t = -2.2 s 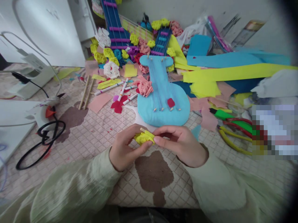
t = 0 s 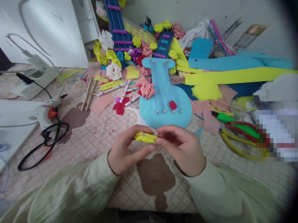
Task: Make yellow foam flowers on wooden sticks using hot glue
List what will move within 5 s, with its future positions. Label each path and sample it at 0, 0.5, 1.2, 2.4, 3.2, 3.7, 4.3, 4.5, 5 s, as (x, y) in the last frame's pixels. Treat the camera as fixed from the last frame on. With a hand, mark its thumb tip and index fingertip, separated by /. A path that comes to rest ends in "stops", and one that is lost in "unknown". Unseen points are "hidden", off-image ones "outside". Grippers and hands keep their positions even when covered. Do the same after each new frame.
yellow paper flower: (146, 138) (141, 135) (139, 129) (146, 141) (149, 140) (147, 144) stops
wooden stick: (156, 135) (156, 133) (161, 131) (165, 136) (167, 134) (165, 136) stops
white hot glue gun: (46, 113) (46, 113) (46, 113) (46, 113) (46, 113) (46, 110) (46, 106) (40, 98) (56, 102)
left hand: (152, 149)/(153, 133) (148, 137)/(144, 132) (141, 127)/(141, 125) (148, 143)/(151, 138) (68, 138)/(85, 160) unknown
right hand: (157, 139)/(156, 134) (159, 136)/(156, 134) (164, 133)/(160, 134) (154, 143)/(155, 139) stops

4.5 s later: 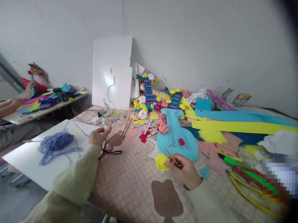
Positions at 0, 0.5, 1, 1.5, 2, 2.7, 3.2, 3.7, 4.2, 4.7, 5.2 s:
yellow paper flower: (162, 162) (162, 162) (162, 162) (162, 161) (165, 160) (175, 148) (170, 148) (168, 152) (164, 151) (166, 156) (167, 157)
wooden stick: (175, 160) (175, 160) (175, 159) (175, 160) (176, 158) (188, 172) (183, 164) (185, 160) (176, 155) (174, 158) (174, 159)
left hand: (109, 131)/(106, 130) (114, 134)/(110, 133) (113, 134)/(108, 133) (112, 135)/(108, 134) (109, 134)/(106, 128) (174, 154)/(171, 137) (168, 157)/(166, 145) (164, 153)/(166, 144) (167, 157)/(166, 146) (168, 163)/(169, 153) (169, 162)/(168, 157)
right hand: (167, 162)/(169, 162) (167, 162)/(168, 162) (168, 162)/(169, 161) (167, 162)/(168, 162) (169, 158)/(171, 160) (181, 148)/(179, 151) (175, 152)/(175, 155) (183, 149)/(178, 149) (178, 156)/(172, 154) (179, 159)/(173, 159) (177, 160)/(173, 162)

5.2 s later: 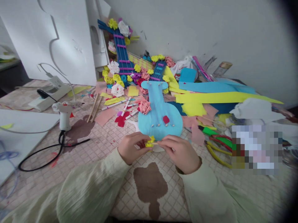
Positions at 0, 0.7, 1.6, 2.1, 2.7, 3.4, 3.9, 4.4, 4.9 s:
wooden stick: (158, 143) (165, 137) (167, 142) (162, 138) (161, 141) (157, 145) (157, 146) (158, 146) (161, 143)
left hand: (152, 148)/(151, 142) (148, 140)/(147, 129) (154, 151)/(151, 129) (151, 147)/(149, 128) (150, 152)/(155, 134) (145, 150)/(151, 137) (146, 151)/(151, 139) (147, 150)/(152, 140) (145, 150)/(151, 137)
right hand: (162, 143)/(157, 146) (164, 139)/(161, 131) (158, 141)/(158, 138) (166, 140)/(159, 138) (157, 143)/(158, 146) (157, 143)/(161, 153) (157, 145)/(161, 154) (158, 145)/(159, 153) (158, 144)/(158, 146)

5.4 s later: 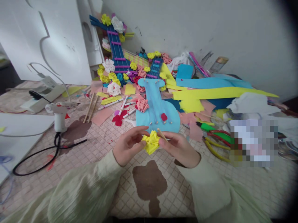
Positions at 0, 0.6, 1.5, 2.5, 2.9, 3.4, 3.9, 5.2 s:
yellow paper flower: (151, 142) (152, 141) (148, 141) (147, 141) (146, 137) (150, 145) (151, 140) (148, 144)
wooden stick: (165, 138) (168, 131) (157, 143) (157, 144) (160, 139) (168, 142) (165, 140) (155, 142)
left hand: (146, 143)/(148, 129) (151, 151)/(151, 133) (150, 148)/(151, 139) (152, 148)/(150, 140) (149, 143)/(148, 135) (143, 142)/(150, 133) (146, 144)/(148, 126) (148, 148)/(151, 138)
right hand: (157, 141)/(151, 138) (168, 129)/(160, 133) (159, 142)/(158, 147) (156, 144)/(158, 151) (158, 140)/(158, 143) (156, 144)/(152, 141) (158, 138)/(158, 146) (158, 142)/(157, 145)

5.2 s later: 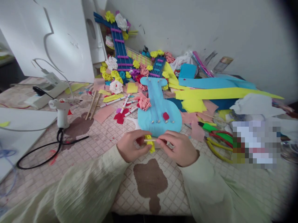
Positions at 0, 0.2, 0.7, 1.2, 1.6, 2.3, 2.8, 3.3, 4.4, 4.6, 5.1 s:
yellow paper flower: (150, 142) (150, 140) (151, 140) (151, 140) (152, 140) (154, 140) (157, 140) (157, 140) (156, 133) (156, 137) (156, 135)
wooden stick: (157, 141) (158, 140) (159, 138) (159, 138) (159, 137) (161, 138) (165, 139) (166, 139) (173, 142) stops
left hand: (150, 146)/(153, 136) (150, 145)/(153, 133) (150, 144)/(152, 135) (152, 144)/(153, 134) (150, 141)/(151, 135) (154, 141)/(154, 134) (158, 141)/(157, 136) (157, 139)/(157, 138) (150, 138)/(151, 127) (150, 137)/(151, 130) (151, 143)/(151, 129)
right hand: (160, 140)/(159, 143) (159, 140)/(159, 144) (159, 139)/(158, 142) (159, 138)/(159, 141) (160, 137)/(159, 141) (162, 137)/(163, 140) (166, 138)/(169, 145) (166, 138)/(168, 145) (163, 134)/(161, 138) (164, 133)/(159, 138) (163, 136)/(160, 135)

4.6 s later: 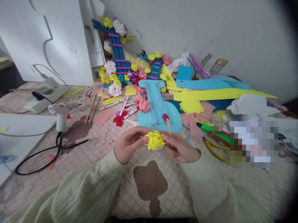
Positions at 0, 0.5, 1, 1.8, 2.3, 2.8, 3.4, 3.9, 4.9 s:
wooden stick: (171, 143) (172, 144) (172, 144) (171, 145) (168, 145) (167, 145) (167, 145) (167, 135) (160, 140)
left hand: (148, 139)/(150, 133) (150, 145)/(150, 132) (148, 140)/(149, 128) (148, 141)/(151, 128) (146, 141)/(150, 134) (146, 140)/(152, 132) (148, 142)/(150, 132) (148, 141)/(149, 128) (150, 143)/(152, 132)
right hand: (162, 135)/(157, 140) (161, 138)/(159, 136) (162, 137)/(159, 136) (160, 139)/(157, 137) (158, 139)/(156, 138) (156, 140)/(155, 137) (157, 140)/(154, 137) (166, 133)/(163, 139) (159, 140)/(161, 145)

